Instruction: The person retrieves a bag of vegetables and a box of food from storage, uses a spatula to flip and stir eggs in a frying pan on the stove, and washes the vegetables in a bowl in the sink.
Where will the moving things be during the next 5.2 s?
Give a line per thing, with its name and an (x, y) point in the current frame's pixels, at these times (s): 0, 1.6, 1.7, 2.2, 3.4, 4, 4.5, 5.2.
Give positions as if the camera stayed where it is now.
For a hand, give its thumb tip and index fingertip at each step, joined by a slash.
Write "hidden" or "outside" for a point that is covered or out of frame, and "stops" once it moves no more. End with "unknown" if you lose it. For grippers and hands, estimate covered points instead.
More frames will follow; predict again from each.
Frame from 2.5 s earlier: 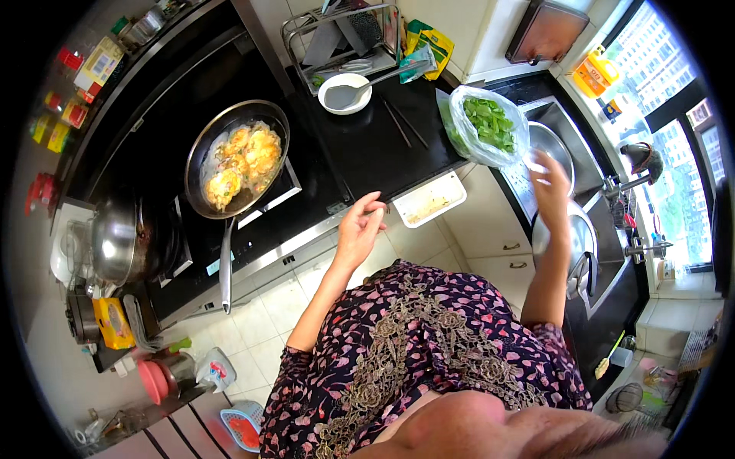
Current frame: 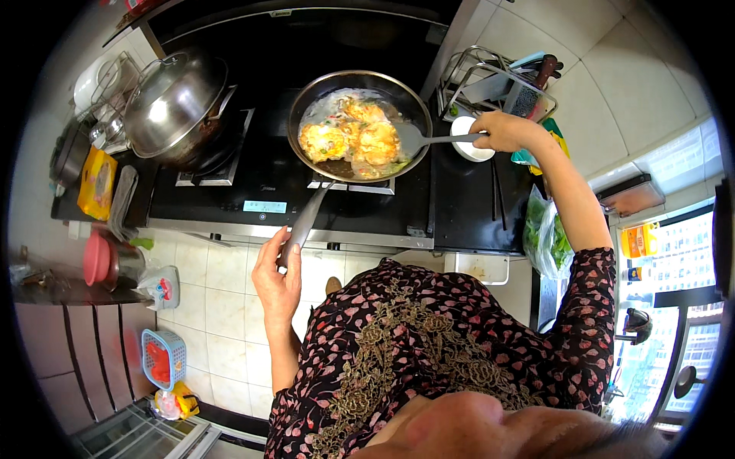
grey spatula: (430, 140) (379, 100) (386, 102) (406, 119) (399, 100) (384, 101) (365, 101) (411, 129)
fried eggs: (354, 135) (356, 137) (359, 139) (346, 138) (364, 126) (365, 125) (364, 130) (360, 135)
right hand: (478, 145)/(474, 136) (405, 105)/(394, 98) (415, 108)/(405, 101) (443, 124)/(432, 119) (442, 108)/(433, 103) (418, 113)/(406, 102) (403, 115)/(398, 101) (457, 143)/(450, 140)

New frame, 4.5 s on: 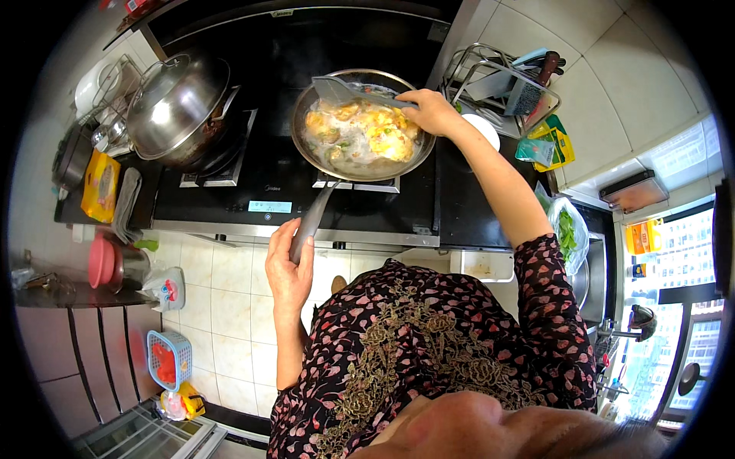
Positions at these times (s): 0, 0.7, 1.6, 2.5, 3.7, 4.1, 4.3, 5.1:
grey spatula: (367, 98) (413, 125) (425, 139) (435, 108) (507, 158) (493, 149) (490, 153) (483, 145)
frying pan with long handle: (363, 125) (363, 126) (365, 127) (384, 126) stops
fried eggs: (365, 129) (362, 133) (360, 137) (383, 129) stops
clear plastic bag of greens: (566, 234) (566, 234) (566, 234) (566, 234) (566, 234) (566, 234) (566, 234) (549, 237)
left hand: (310, 237)/(298, 220) (308, 238)/(296, 220) (309, 241)/(294, 219) (303, 247)/(297, 231) (427, 222)/(428, 209) (424, 227)/(424, 217) (421, 229)/(421, 219) (543, 234)/(526, 211)
right hand: (406, 110)/(401, 97) (459, 137)/(451, 135) (477, 160)/(468, 145) (490, 165)/(486, 146) (500, 187)/(496, 183) (483, 176)/(478, 173) (486, 181)/(479, 178) (570, 255)/(586, 254)

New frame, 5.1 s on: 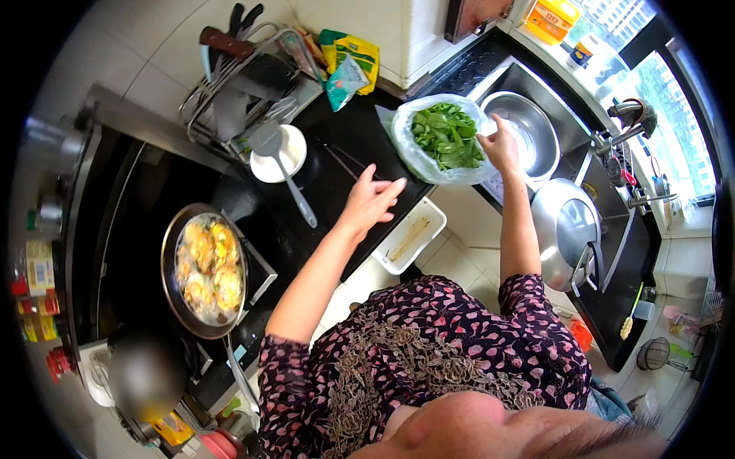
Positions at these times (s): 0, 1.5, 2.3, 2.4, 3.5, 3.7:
clear plastic bag of greens: (442, 140) (371, 178) (363, 193) (362, 196) (344, 200) (342, 186)
bunch of leafy greens: hidden (360, 177) (361, 167) (362, 165) (370, 90) (419, 89)
left hand: (402, 181)/(374, 168) (323, 199)/(320, 190) (315, 198)/(311, 191) (314, 204)/(307, 196) (312, 227)/(295, 213) (343, 229)/(334, 211)
right hand: (479, 137)/(497, 114) (376, 177)/(356, 163) (377, 157)/(359, 139) (373, 153)/(359, 135) (381, 80)/(376, 71) (431, 79)/(425, 65)

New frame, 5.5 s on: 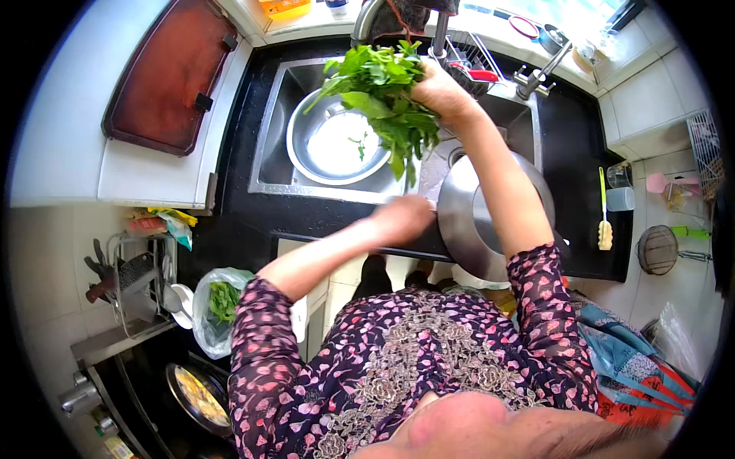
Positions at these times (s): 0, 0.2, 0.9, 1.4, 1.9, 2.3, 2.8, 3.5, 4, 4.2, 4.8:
bunch of leafy greens: (388, 98) (400, 86) (408, 126) (425, 137) (427, 138) (382, 107) (391, 114) (388, 116) (429, 149) (430, 151) (388, 152)
curved faucet with cloth draped on it: (390, 14) (390, 14) (390, 14) (390, 14) (390, 14) (390, 14) (390, 14) outside (422, 2) (419, 2) (422, 12)
small green leaf scrap: (359, 147) (359, 147) (355, 100) (348, 89) (338, 74) (328, 59) (288, 89) hidden hidden hidden hidden
left hand: (449, 219)/(449, 214) (362, 173)/(365, 167) (357, 103)/(357, 102) (432, 61)/(427, 61) (433, 62)/(428, 66) (347, 72)/(347, 80) (289, 72)/(294, 77) (387, 65)/(383, 60) (432, 61)/(440, 42) (426, 49)/(432, 43) (346, 138)/(348, 138)
right hand: (387, 87)/(374, 69) (406, 79)/(395, 66) (411, 120)/(404, 105) (427, 130)/(423, 117) (429, 130)/(425, 116) (391, 101)/(381, 88) (402, 100)/(397, 90) (399, 113)/(397, 89) (437, 143)/(436, 125) (434, 146)/(434, 130) (394, 152)/(390, 132)

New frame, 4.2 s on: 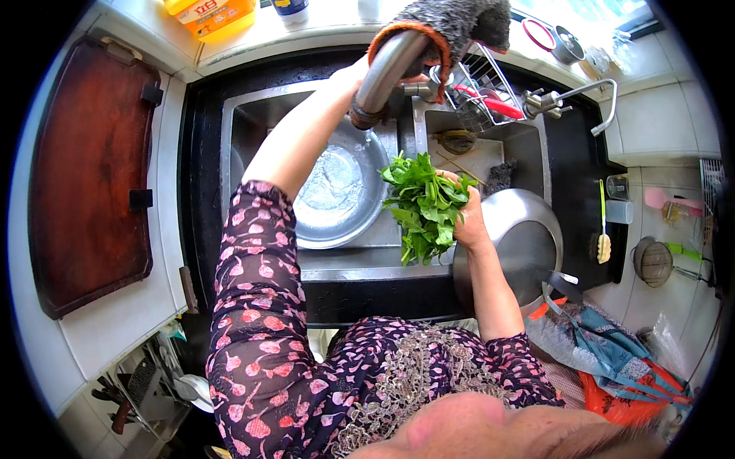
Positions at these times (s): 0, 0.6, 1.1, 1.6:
bunch of leafy greens: (426, 205) (378, 213) (389, 201) (400, 167)
left hand: (415, 73)/(421, 60) (319, 161)/(321, 159) (281, 177)/(276, 173) (274, 312)/(270, 302)
right hand: (431, 200)/(429, 178) (385, 211)/(378, 189) (397, 194)/(385, 165) (404, 150)/(393, 128)

